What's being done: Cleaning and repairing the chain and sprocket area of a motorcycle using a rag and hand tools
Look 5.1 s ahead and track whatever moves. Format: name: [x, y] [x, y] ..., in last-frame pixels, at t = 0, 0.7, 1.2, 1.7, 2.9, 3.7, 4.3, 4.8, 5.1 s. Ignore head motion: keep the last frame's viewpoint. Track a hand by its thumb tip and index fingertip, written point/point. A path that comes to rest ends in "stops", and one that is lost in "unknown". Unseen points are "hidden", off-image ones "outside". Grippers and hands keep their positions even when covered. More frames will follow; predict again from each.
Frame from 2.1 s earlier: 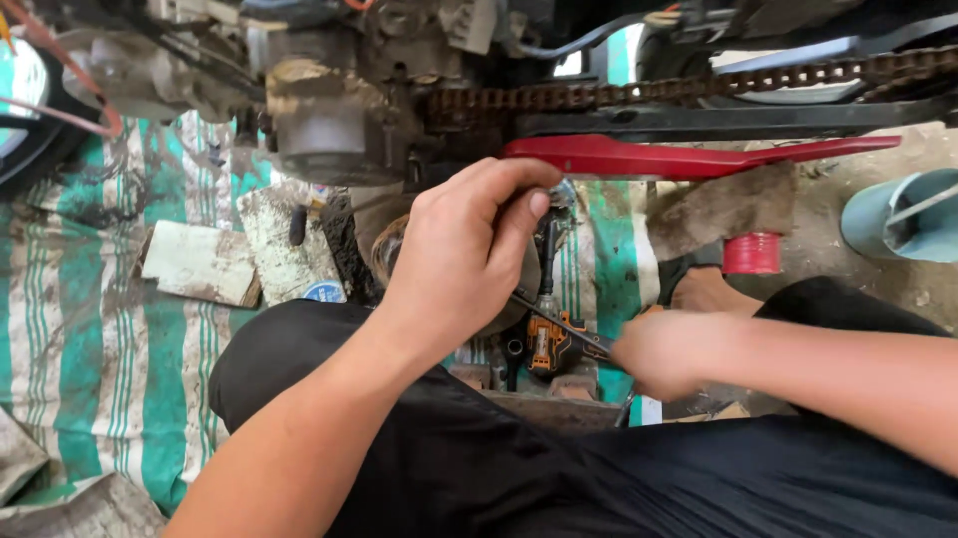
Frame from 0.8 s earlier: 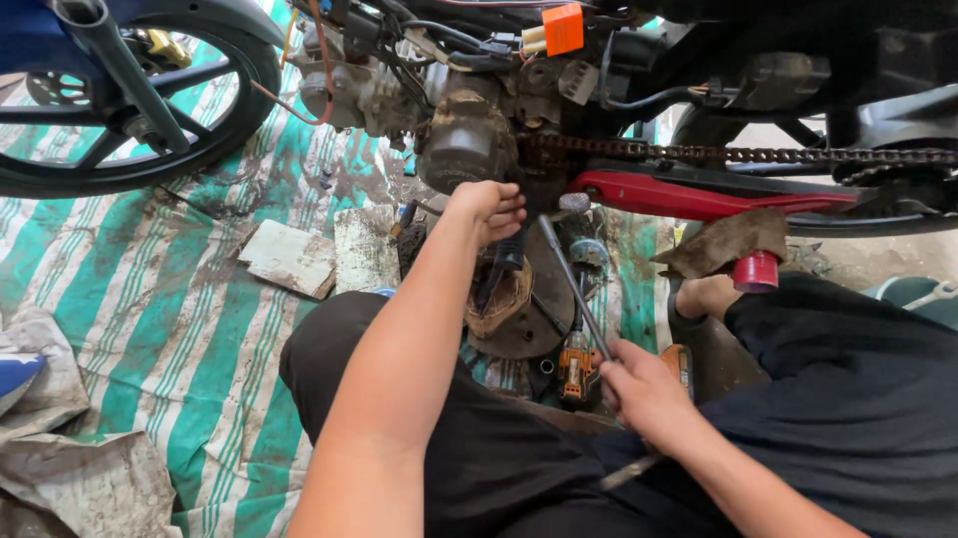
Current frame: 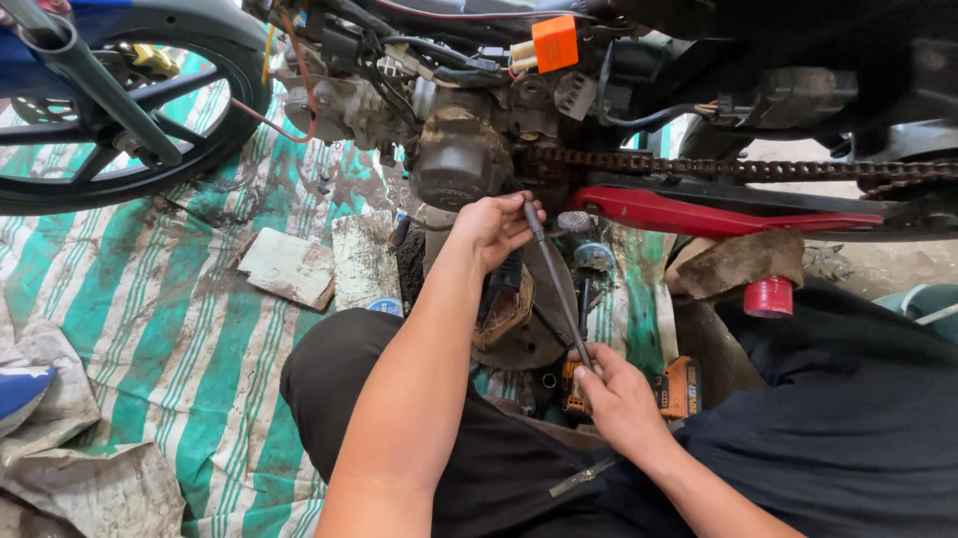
metal T-handle socket wrench: [576, 335] [561, 330] [617, 364] [599, 343] stops
left hand: [516, 200]/[528, 196] [514, 200]/[524, 199] [527, 211]/[530, 212] [525, 240]/[521, 239] [521, 187]/[506, 202] stops
right hand: [585, 373]/[571, 361] [565, 363]/[553, 355] [641, 401]/[635, 399] [618, 383]/[624, 364] [623, 383]/[621, 369] stops

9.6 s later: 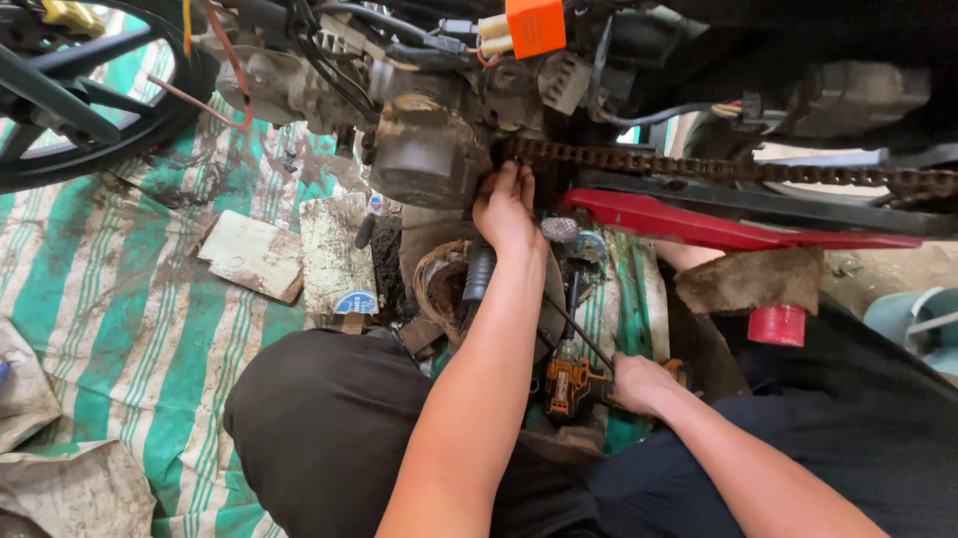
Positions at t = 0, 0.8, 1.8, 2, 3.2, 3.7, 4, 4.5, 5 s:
metal T-handle socket wrench: [594, 347] [604, 345] [572, 308] [563, 294] [558, 283] [564, 288] stops
left hand: [509, 164]/[495, 178] [465, 200]/[459, 190] [483, 213]/[481, 202] [499, 210]/[496, 198] [499, 204]/[496, 195] [498, 206]/[496, 196] [497, 205]/[494, 197] stops
right hand: [617, 390]/[620, 373] [628, 373]/[624, 362] [591, 368]/[583, 324] [579, 342]/[570, 297] [574, 327]/[562, 287] [583, 329]/[567, 293] [588, 326]/[577, 289] stops

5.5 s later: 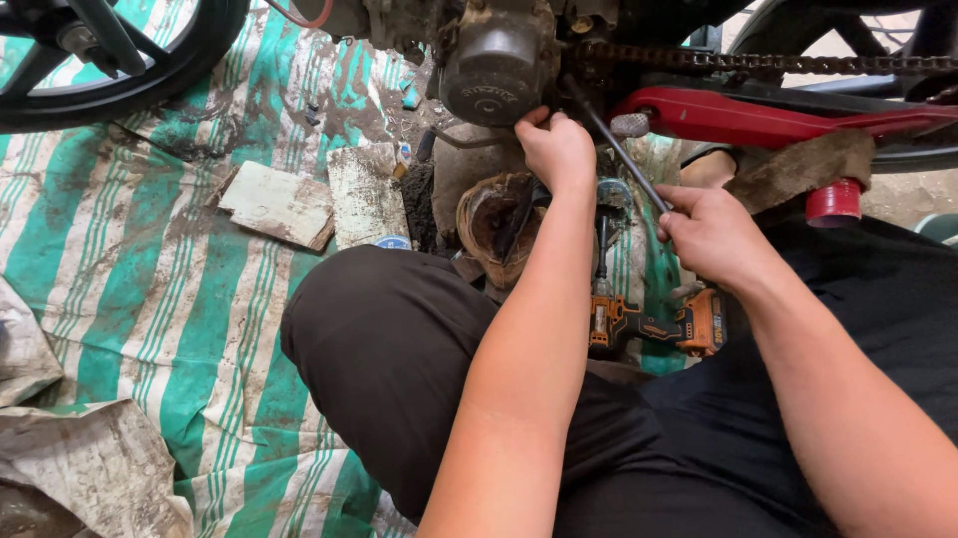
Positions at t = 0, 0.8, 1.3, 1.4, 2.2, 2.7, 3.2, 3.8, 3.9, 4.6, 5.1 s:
metal T-handle socket wrench: [641, 178] [653, 239] [659, 269] [663, 267] [666, 298] [667, 299] [661, 300] [668, 297] [670, 283] [628, 276] [626, 280]
left hand: [556, 117]/[547, 112] [567, 118]/[561, 110] [578, 116]/[563, 110] [583, 115]/[566, 109] [578, 107]/[552, 112] [576, 105]/[554, 113] [580, 102]/[556, 114] [586, 106]/[559, 118] [588, 106]/[560, 118] [588, 103]/[586, 115] [586, 110]/[577, 121]
right hand: [666, 218]/[652, 193] [670, 270]/[656, 246] [679, 295]/[661, 294] [684, 292]/[667, 287] [687, 320]/[671, 304] [689, 324]/[673, 307] [686, 328]/[672, 312] [692, 322]/[681, 310] [695, 309]/[685, 304] [660, 298]/[652, 294] [656, 302]/[647, 298]

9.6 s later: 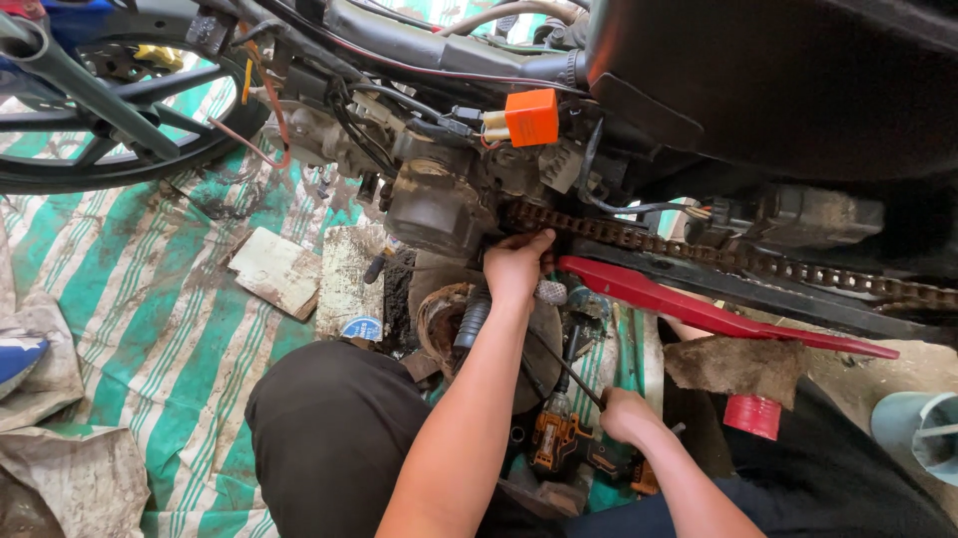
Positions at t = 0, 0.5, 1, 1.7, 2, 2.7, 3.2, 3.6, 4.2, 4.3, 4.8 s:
metal T-handle socket wrench: [584, 386] [586, 385] [583, 386] [580, 387] [577, 390] [562, 390] [550, 388] [538, 386] hidden hidden hidden
small dark bolt: hidden hidden hidden hidden hidden hidden hidden hidden [646, 421] [656, 433] [659, 445]
left hand: [544, 232]/[545, 244] [543, 234]/[545, 242] [543, 231]/[546, 241] [541, 229]/[538, 234] [544, 229]/[539, 235] [519, 277]/[516, 274] [434, 409]/[432, 403] [474, 382]/[463, 373] [622, 436]/[628, 417] [643, 456]/[650, 440] [648, 468]/[663, 452]
right hand: [616, 418]/[608, 405] [617, 419]/[609, 402] [614, 417]/[609, 402] [606, 416]/[607, 409] [603, 419]/[605, 412] [594, 422]/[604, 419] [513, 382]/[515, 377] [516, 381]/[519, 378] [654, 422]/[638, 411] [661, 438]/[649, 419] [652, 465]/[655, 446]

